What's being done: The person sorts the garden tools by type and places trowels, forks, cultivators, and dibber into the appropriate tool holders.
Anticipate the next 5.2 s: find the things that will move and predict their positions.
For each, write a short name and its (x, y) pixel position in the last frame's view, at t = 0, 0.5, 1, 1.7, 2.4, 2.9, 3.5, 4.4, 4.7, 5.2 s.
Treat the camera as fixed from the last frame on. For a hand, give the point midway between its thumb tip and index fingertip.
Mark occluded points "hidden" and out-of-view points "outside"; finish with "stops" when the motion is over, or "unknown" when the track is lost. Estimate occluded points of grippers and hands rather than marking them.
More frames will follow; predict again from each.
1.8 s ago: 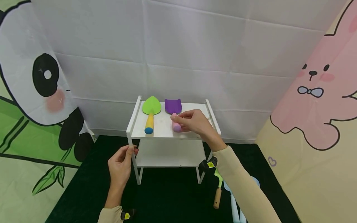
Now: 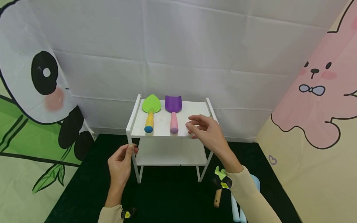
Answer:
right hand: (183, 123) (190, 131) (194, 142) (202, 159) (209, 169) (213, 174) (216, 182) (214, 189) stops

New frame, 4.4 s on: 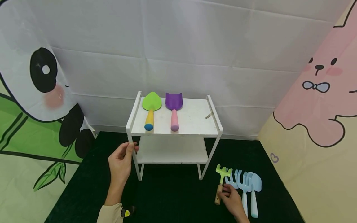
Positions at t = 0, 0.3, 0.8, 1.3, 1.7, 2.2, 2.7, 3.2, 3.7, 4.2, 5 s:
green rake with wooden handle: (221, 184) (221, 184) (222, 183) (222, 184) (224, 186) (225, 187) (224, 188) (222, 189) (217, 190) (208, 188) (195, 180)
right hand: (216, 187) (214, 188) (215, 187) (216, 188) (217, 191) (219, 192) (218, 193) (215, 194) (210, 194) (202, 191) (190, 184)

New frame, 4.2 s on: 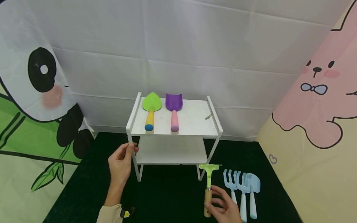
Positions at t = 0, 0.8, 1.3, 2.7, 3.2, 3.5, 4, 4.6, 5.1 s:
green rake with wooden handle: (209, 188) (196, 180) (191, 173) (177, 157) (174, 153) (170, 150) (166, 145) (159, 142) (153, 141)
right hand: (201, 192) (190, 185) (185, 178) (173, 162) (169, 158) (165, 155) (161, 151) (154, 146) (148, 145)

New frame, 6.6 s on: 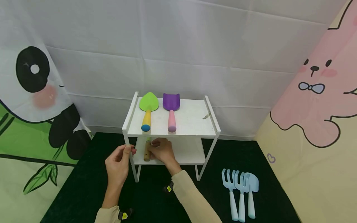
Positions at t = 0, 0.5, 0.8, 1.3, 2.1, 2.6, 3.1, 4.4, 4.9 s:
right hand: (146, 145) (146, 145) (148, 146) (152, 148) (159, 152) (163, 158) (170, 161) (189, 170) (196, 173)

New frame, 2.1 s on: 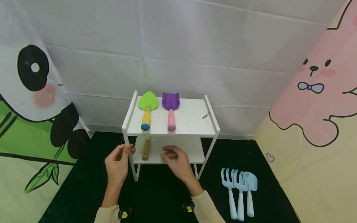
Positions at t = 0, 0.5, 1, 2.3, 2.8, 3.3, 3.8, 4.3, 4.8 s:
right hand: (158, 151) (162, 157) (169, 160) (188, 169) (196, 172) (205, 175) (213, 176) (222, 180) (229, 186)

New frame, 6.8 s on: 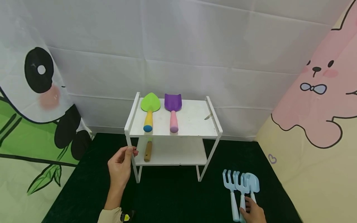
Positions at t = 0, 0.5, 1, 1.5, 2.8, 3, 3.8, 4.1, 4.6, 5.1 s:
light blue plastic garden fork: (243, 195) (242, 196) (243, 197) (243, 197) (241, 193) (239, 192) (230, 192) (225, 191) (218, 190) (211, 188)
right hand: (237, 203) (237, 204) (235, 204) (235, 204) (234, 202) (232, 201) (225, 198) (221, 197) (214, 196) (206, 195)

